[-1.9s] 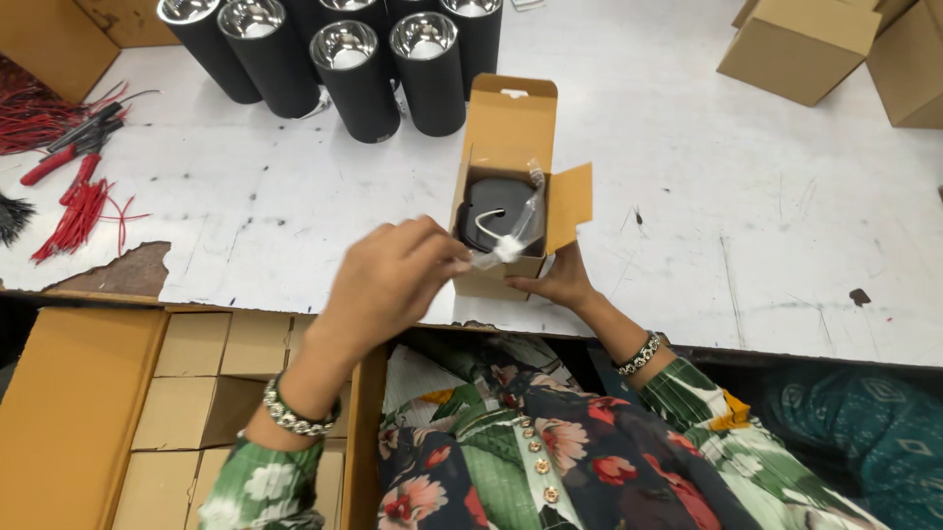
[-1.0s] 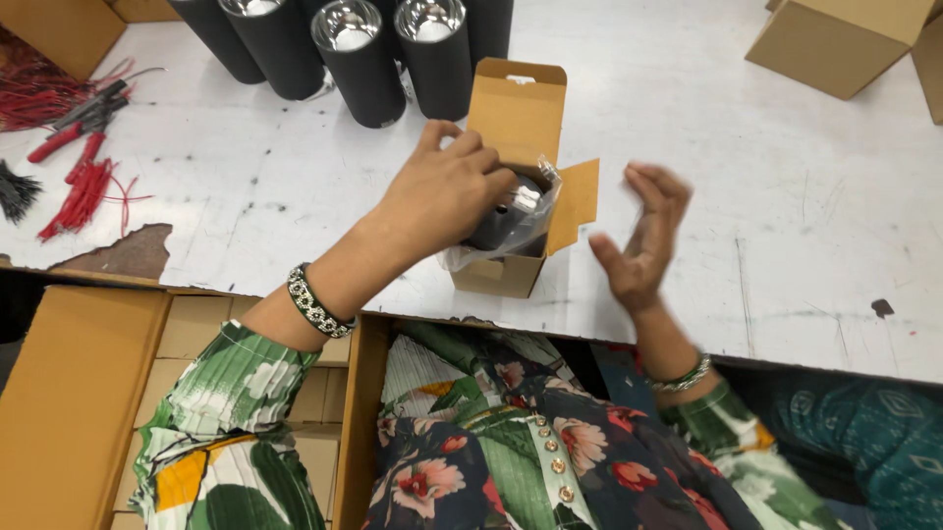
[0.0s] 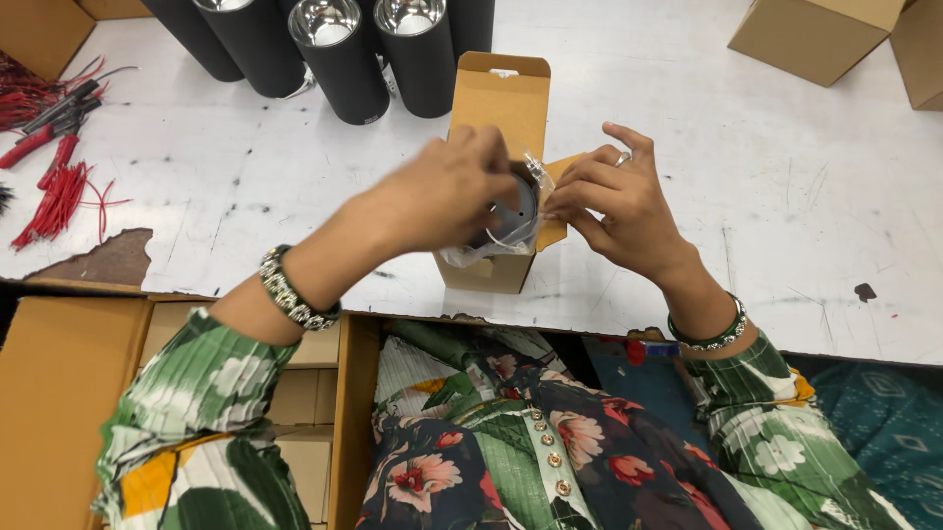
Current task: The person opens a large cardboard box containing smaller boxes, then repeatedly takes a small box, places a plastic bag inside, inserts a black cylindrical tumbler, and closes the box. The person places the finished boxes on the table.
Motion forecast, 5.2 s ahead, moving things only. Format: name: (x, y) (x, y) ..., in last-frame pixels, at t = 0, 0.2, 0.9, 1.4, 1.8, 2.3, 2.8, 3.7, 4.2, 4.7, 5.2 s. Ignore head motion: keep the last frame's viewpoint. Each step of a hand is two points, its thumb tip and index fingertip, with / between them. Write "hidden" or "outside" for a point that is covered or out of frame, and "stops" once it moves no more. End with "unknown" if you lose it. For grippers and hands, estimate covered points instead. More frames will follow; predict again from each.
small cardboard box: (495, 228) (495, 228) (495, 228) (497, 219) (498, 220) (503, 207) (497, 216) stops
black cylindrical tumbler: (511, 209) (511, 209) (511, 209) (511, 209) (511, 209) (511, 209) (464, 219) hidden hidden hidden hidden
clear plastic bag: (508, 238) (508, 241) (492, 253) (492, 253) (492, 253) (495, 215) (508, 214) hidden hidden hidden hidden
left hand: (500, 226)/(510, 208) (491, 240)/(493, 238) (376, 143)/(387, 144) (483, 179)/(478, 143) (443, 297)/(437, 278) (551, 297)/(511, 229) (406, 259)/(403, 237) (454, 252)/(466, 211) (468, 247)/(475, 222) (465, 245)/(440, 217) (483, 249)/(442, 220)
right hand: (554, 212)/(552, 213) (554, 212)/(555, 213) (618, 171)/(611, 156) (529, 184)/(528, 157) (554, 200)/(580, 140) (542, 174)/(549, 128) (592, 130)/(562, 107) (541, 235)/(539, 202) (519, 247)/(517, 236) stops

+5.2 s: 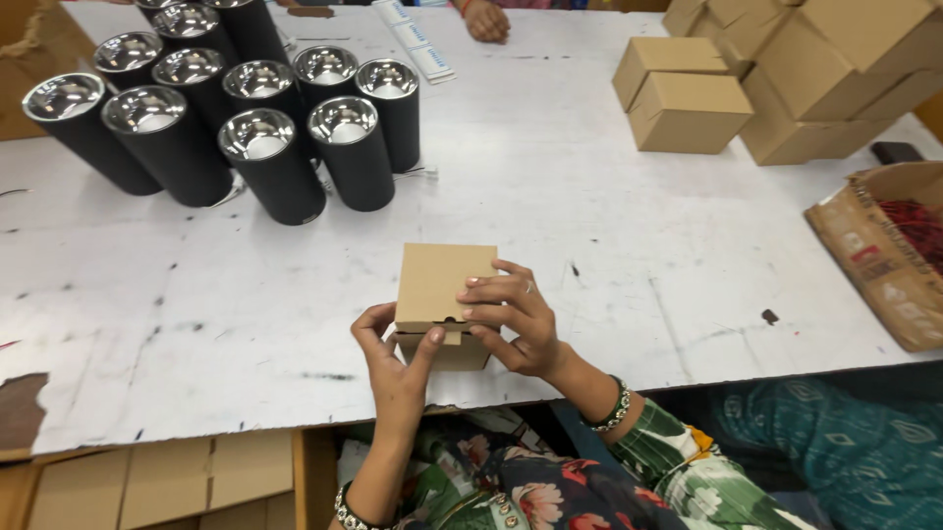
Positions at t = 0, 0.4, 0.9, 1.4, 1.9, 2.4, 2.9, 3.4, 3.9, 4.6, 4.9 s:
left hand: (437, 332)/(392, 308) (441, 365)/(392, 322) (438, 372)/(394, 329) (430, 372)/(387, 334) (433, 354)/(389, 327) (434, 354)/(389, 324) (438, 350)/(391, 322) (433, 349)/(384, 326) (435, 338)/(387, 314) (386, 341)/(380, 331) (395, 348)/(390, 340)
right hand: (472, 326)/(468, 317) (473, 331)/(465, 323) (473, 345)/(464, 334) (461, 355)/(459, 338) (777, 232)/(804, 202) (468, 333)/(462, 278) (470, 338)/(451, 282) (466, 342)/(447, 286) (467, 347)/(448, 290) (496, 298)/(495, 271) (434, 343)/(397, 261)

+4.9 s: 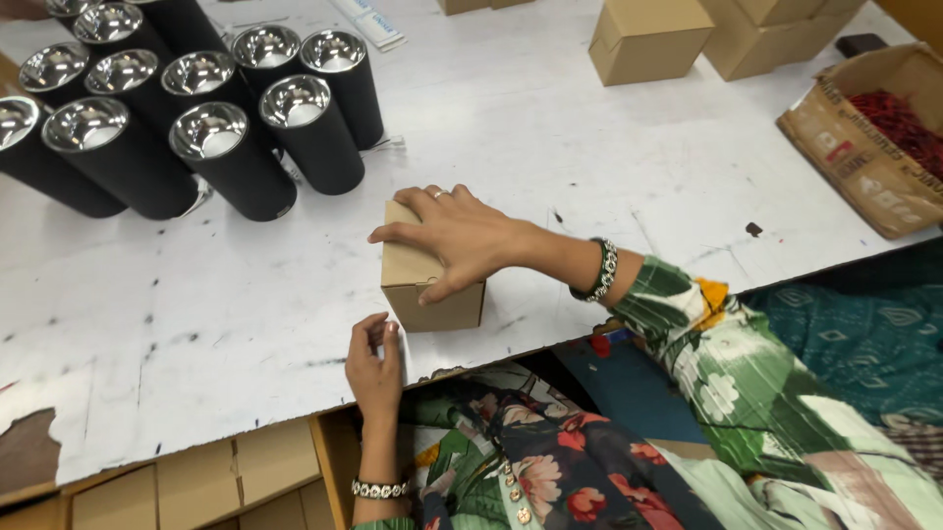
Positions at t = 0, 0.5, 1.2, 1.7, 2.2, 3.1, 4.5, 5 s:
small cardboard box: (432, 268) (550, 238) (604, 183) (673, 103) stops
black cylindrical tumbler: (312, 134) (312, 134) (312, 134) (312, 134) (312, 134) (336, 147) (376, 202) (376, 202)
left hand: (393, 324)/(386, 318) (391, 329)/(385, 322) (379, 338)/(368, 330) (191, 520)/(165, 527) unknown
right hand: (428, 309)/(376, 235) (592, 230)/(600, 174) (549, 231)/(546, 168) (631, 138)/(634, 79) (519, 184)/(515, 141) (340, 156)/(345, 141) (477, 366)/(457, 349) (476, 370)/(459, 354)

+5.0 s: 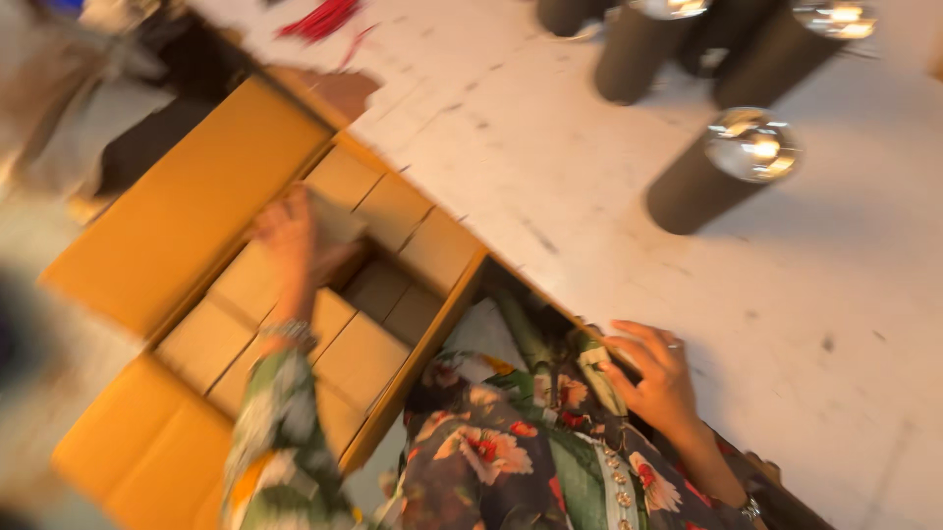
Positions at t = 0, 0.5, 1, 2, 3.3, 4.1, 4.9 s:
small cardboard box: (321, 236) (620, 275) (781, 292) (730, 312) (772, 338) (683, 300) (645, 244)
clear plastic bag: hidden hidden hidden hidden (738, 324) (670, 294) (619, 242)
left hand: (351, 263)/(293, 193) (584, 328)/(628, 193) (684, 348)/(718, 282) (663, 364)/(669, 355) (723, 275)/(723, 248) (580, 263)/(593, 248) (600, 226)/(615, 214)
right hand: (604, 366)/(608, 342) (681, 372)/(710, 327) (693, 348)/(763, 297) (708, 345)/(763, 277) (766, 415)/(779, 333) (728, 363)/(752, 333) (645, 239)/(668, 229)

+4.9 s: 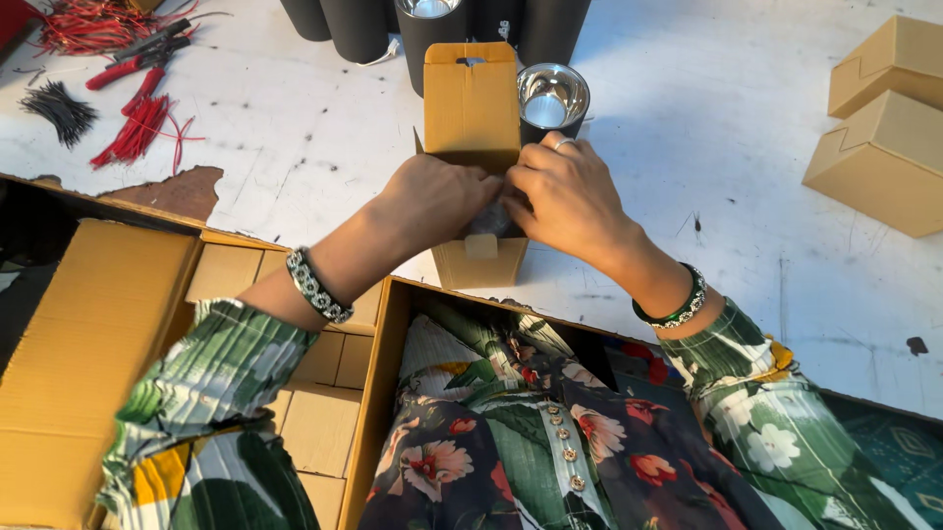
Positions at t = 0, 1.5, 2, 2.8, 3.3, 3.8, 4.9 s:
small cardboard box: (477, 221) (477, 221) (477, 221) (486, 215) (485, 214) (502, 222) (499, 213)
black cylindrical tumbler: (551, 109) (551, 113) (601, 99) (537, 119) (520, 145) (530, 128) (593, 123)
clear plastic bag: (492, 218) (491, 200) (497, 201) (493, 189) (482, 202) (494, 223) (538, 218)
left hand: (468, 212)/(477, 196) (479, 230)/(466, 172) (481, 169)/(450, 129) (461, 129)/(452, 124) (460, 118)/(453, 118) (469, 117)/(466, 101) (503, 138)/(500, 95)
right hand: (507, 207)/(520, 190) (542, 159)/(592, 108) (581, 128)/(606, 89) (584, 146)/(520, 63) (550, 135)/(484, 107) (518, 151)/(463, 120) (624, 180)/(553, 101)

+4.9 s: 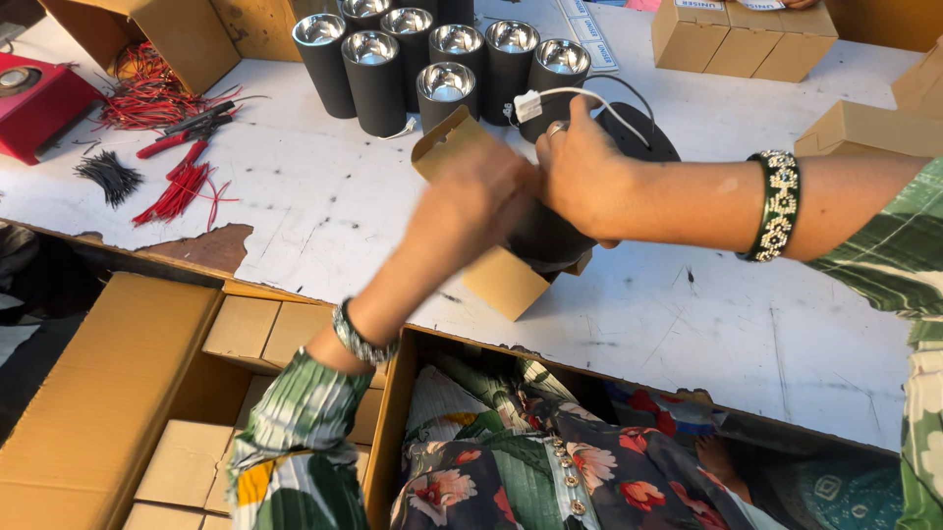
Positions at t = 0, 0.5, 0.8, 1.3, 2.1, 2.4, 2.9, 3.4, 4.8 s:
small cardboard box: (511, 262) (521, 262) (535, 264) (541, 280) (527, 298) (541, 273) stops
black cylindrical tumbler: (589, 187) (584, 174) (601, 182) (587, 200) (555, 249) (563, 258) stops
clear plastic bag: (545, 268) (541, 250) (552, 245) (516, 261) (548, 229) (560, 218) (573, 214) (575, 198) (599, 212)
left hand: (512, 199)/(510, 163) (516, 253)/(503, 230) (533, 228)/(527, 216) (514, 202)/(500, 189) (566, 188)/(568, 186) (555, 207)/(557, 207) (561, 192)/(561, 197) (554, 177)/(550, 174) (545, 260)/(562, 250)
right hand: (619, 235)/(553, 169) (618, 226)/(549, 155) (602, 206)/(554, 160) (570, 237)/(544, 210) (574, 283)/(522, 266) (555, 273)/(538, 175) (604, 226)/(630, 225) (602, 190)/(622, 206) (580, 260)/(579, 239)

